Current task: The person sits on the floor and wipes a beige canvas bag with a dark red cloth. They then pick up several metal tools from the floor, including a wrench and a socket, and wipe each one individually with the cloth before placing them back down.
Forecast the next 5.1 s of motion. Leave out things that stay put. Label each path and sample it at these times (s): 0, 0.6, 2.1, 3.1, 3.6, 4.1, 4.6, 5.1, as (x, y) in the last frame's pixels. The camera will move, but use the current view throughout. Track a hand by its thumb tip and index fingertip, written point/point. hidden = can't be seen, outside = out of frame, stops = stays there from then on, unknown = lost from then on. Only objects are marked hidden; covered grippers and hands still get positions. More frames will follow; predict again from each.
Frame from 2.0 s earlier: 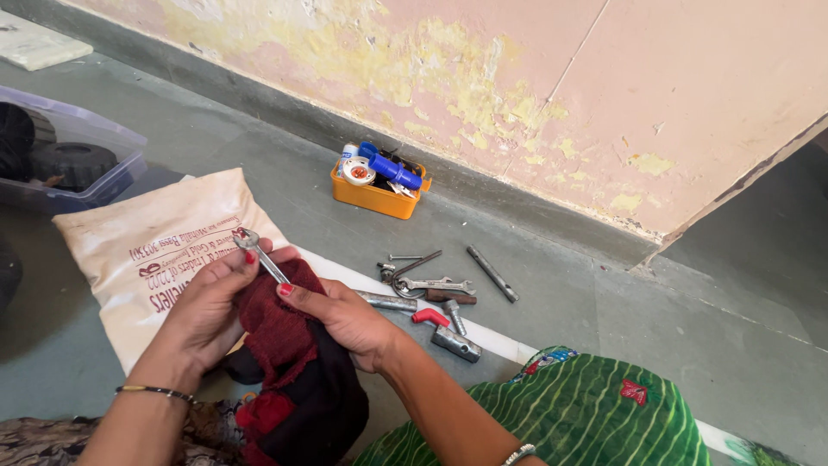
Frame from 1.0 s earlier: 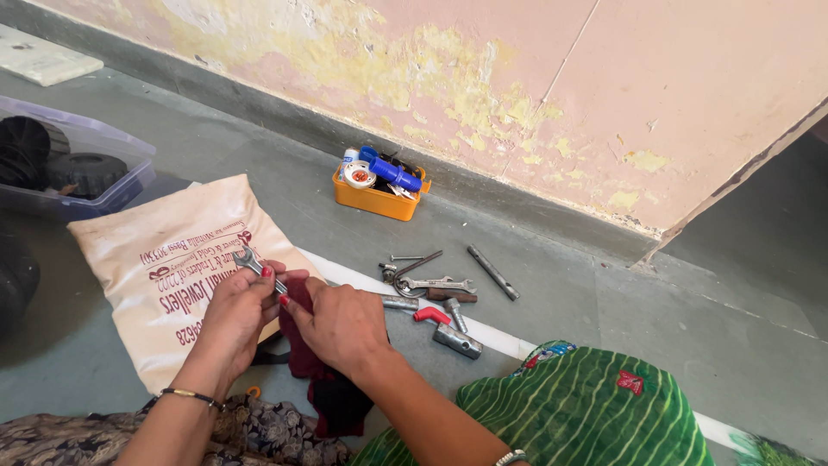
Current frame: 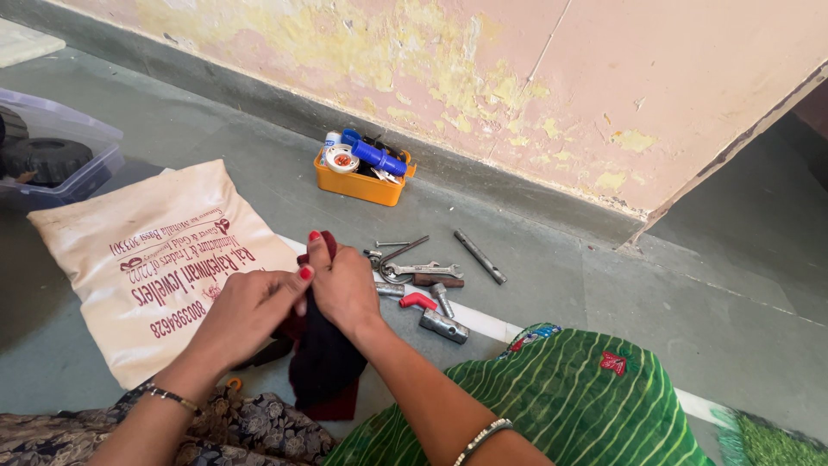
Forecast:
dark red and black cloth: (326, 343) (285, 353) (291, 340) (303, 357) (304, 347) (290, 339) (280, 351) (299, 338)
silver open-ended wrench: hidden (242, 257) (261, 254) (248, 262) (222, 268) (223, 267) (224, 266) (216, 264)
left hand: (295, 277)/(288, 317) (245, 240)/(266, 215) (240, 255)/(258, 238) (251, 273)/(255, 266) (208, 257)/(196, 252) (244, 263)/(254, 249) (208, 248)/(211, 253) (252, 272)/(264, 264)
right hand: (317, 236)/(324, 267) (253, 269)/(262, 233) (276, 256)/(272, 263) (254, 261)/(264, 226) (247, 298)/(261, 275) (239, 272)/(260, 221) (237, 292)/(253, 252) (227, 276)/(233, 230)

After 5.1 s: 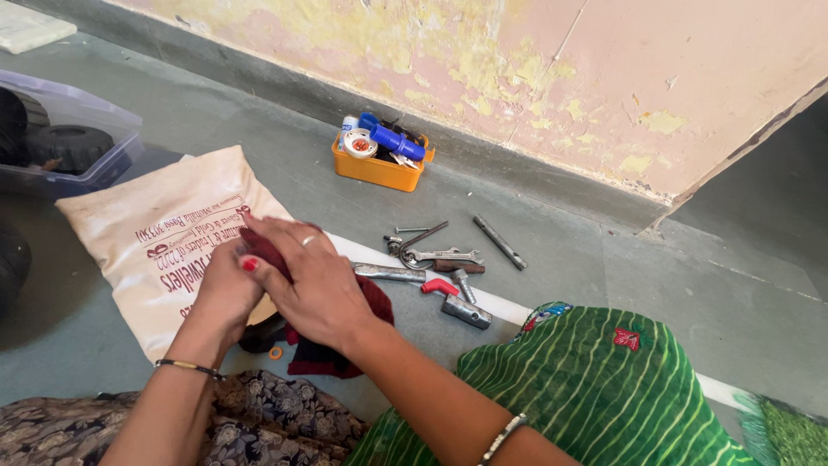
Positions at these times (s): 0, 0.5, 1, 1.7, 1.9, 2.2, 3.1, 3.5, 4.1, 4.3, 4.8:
dark red and black cloth: (323, 324) (323, 335) (296, 327) (313, 319) (317, 324) (312, 322) (311, 323) (307, 328) (311, 327) (325, 327) (265, 303)
silver open-ended wrench: (235, 250) (226, 248) (243, 246) (254, 255) (257, 257) (236, 250) (243, 249) (247, 248) (202, 259) (210, 242) (236, 191)
left hand: (271, 259)/(282, 250) (193, 231)/(196, 228) (230, 238)/(232, 231) (260, 262)/(270, 248) (254, 253)/(259, 244) (220, 237)/(220, 236) (275, 251)/(282, 237) (243, 243)/(244, 235) (161, 232)/(155, 229) (234, 241)/(238, 231) (208, 175)/(220, 170)
right hand: (252, 261)/(255, 215) (291, 251)/(292, 221) (259, 282)/(270, 256) (278, 290)/(271, 215) (272, 280)/(279, 222) (266, 291)/(277, 260) (270, 253)/(271, 210) (261, 261)/(279, 251) (286, 255)/(299, 255) (264, 245)/(271, 209) (247, 236)/(250, 231)

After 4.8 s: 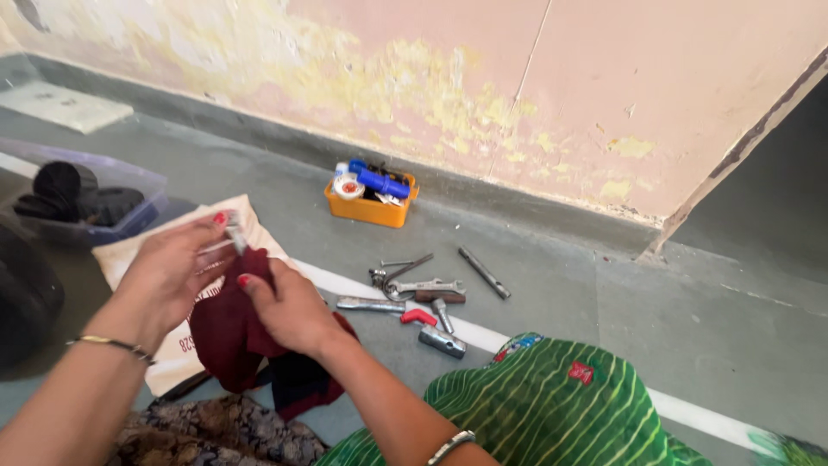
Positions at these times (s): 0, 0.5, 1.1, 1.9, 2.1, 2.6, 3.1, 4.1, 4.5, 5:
dark red and black cloth: (259, 337) (283, 336) (263, 330) (314, 330) (368, 264) (312, 332) (344, 358) (331, 381) (325, 385) (300, 367)
silver open-ended wrench: (238, 239) (233, 213) (250, 199) (216, 188) (274, 223) (301, 245) (273, 291) (261, 328) (265, 326) hidden
beige printed canvas bag: (201, 285) (201, 285) (201, 285) (201, 285) (201, 285) (201, 285) (201, 285) (200, 280) (196, 275) (165, 285)
left hand: (217, 227)/(228, 222) (234, 214)/(238, 213) (244, 196)/(254, 193) (223, 181)/(239, 191) (253, 241)/(255, 250) (276, 248)/(267, 268) (255, 284)/(254, 280) (203, 271)/(206, 274) (210, 266)/(217, 267) (227, 290)/(225, 284)
right hand: (242, 277)/(250, 273) (250, 248)/(270, 249) (267, 228)/(244, 226) (298, 223)/(312, 226) (291, 211)/(310, 196) (321, 209)/(302, 240) (299, 304)/(312, 303) (296, 334)/(311, 341) (290, 333)/(307, 343) (271, 306)/(298, 300)

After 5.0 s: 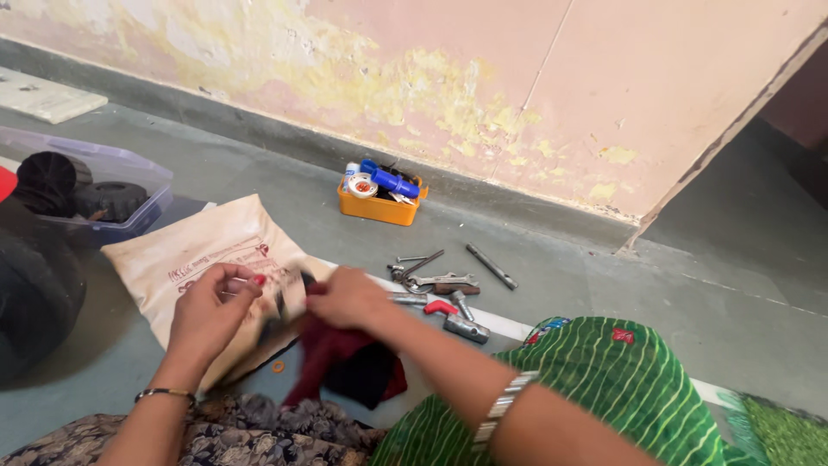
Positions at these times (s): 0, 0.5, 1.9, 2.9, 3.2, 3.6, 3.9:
dark red and black cloth: (343, 356) (449, 340) (431, 355) (385, 372) (403, 360) (381, 374) (396, 367)
beige printed canvas bag: (213, 282) (234, 284) stops
thick silver tubular socket wrench: (404, 299) (404, 299) hidden (314, 297) (303, 300) (304, 296) (277, 301)
left hand: (257, 288)/(252, 283) (352, 308)/(354, 295) (290, 304)/(295, 304) (311, 288)/(314, 300) (297, 283)/(304, 292) (306, 297)/(312, 299) (258, 295)/(271, 297)
right hand: (304, 302)/(324, 296) (402, 301)/(400, 272) (321, 338)/(298, 293) (313, 325)/(314, 316) (318, 328)/(322, 310) (319, 331)/(323, 317) (316, 331)/(318, 308)

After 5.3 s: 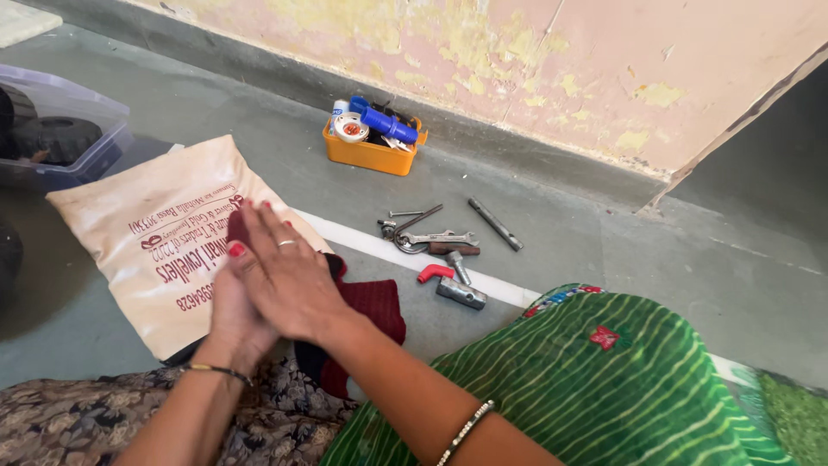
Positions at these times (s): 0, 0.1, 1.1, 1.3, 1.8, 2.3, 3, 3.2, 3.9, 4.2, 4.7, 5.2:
dark red and black cloth: (349, 317) (347, 320) (159, 300) (189, 279) (188, 301) (199, 347) (198, 335) (215, 335) (195, 350) (208, 348) (198, 298) (241, 336)
thick silver tubular socket wrench: hidden hidden (129, 228) (131, 226) (135, 222) (140, 216) (136, 221) (142, 243) (135, 239) (125, 247) (156, 233) (189, 219)
left hand: (244, 239)/(278, 227) (226, 235)/(256, 212) (87, 233)/(120, 204) (81, 221)/(156, 182) (52, 240)/(127, 201) (87, 208)/(121, 161) (115, 194)/(138, 183) (97, 199)/(124, 172) (70, 206)/(100, 179) (47, 202)/(102, 163) (75, 222)/(101, 178) (148, 207)/(191, 180)
right hand: (237, 254)/(251, 205) (235, 264)/(245, 216) (116, 308)/(102, 261) (160, 272)/(150, 227) (110, 270)/(79, 223) (133, 212)/(179, 207) (155, 224)/(204, 241) (192, 174)/(218, 167) (150, 291)/(149, 270) (201, 222)/(199, 185) (78, 265)/(100, 219) (198, 211)/(222, 239)

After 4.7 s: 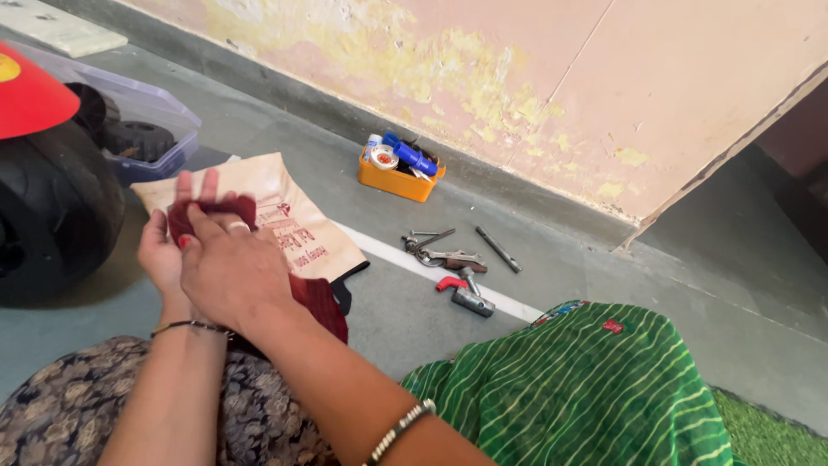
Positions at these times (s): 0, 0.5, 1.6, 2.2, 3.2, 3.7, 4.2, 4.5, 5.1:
dark red and black cloth: (278, 278) (299, 316) (313, 329) (330, 270) (386, 335) stops
beige printed canvas bag: (256, 227) (256, 227) (256, 227) (256, 227) (256, 227) (256, 227) (248, 225) (253, 204) (232, 240)
thick silver tubular socket wrench: (236, 226) (266, 217) (274, 230) hidden (318, 260) (329, 281) (317, 284) hidden hidden
left hand: (161, 212)/(190, 178) (242, 203)/(272, 186) (250, 197)/(275, 187) (201, 207)/(265, 194) (282, 214)/(308, 221) (265, 323)/(287, 299) (243, 218)/(260, 232) (245, 187)/(267, 202) (328, 265)/(319, 246)
right hand: (186, 242)/(197, 209) (279, 210)/(282, 239) (311, 226)/(306, 249) (242, 217)/(255, 200) (317, 260)/(316, 246) (334, 276)/(334, 292) (324, 276)/(331, 296) (256, 243)/(261, 219) (392, 261)/(388, 255)

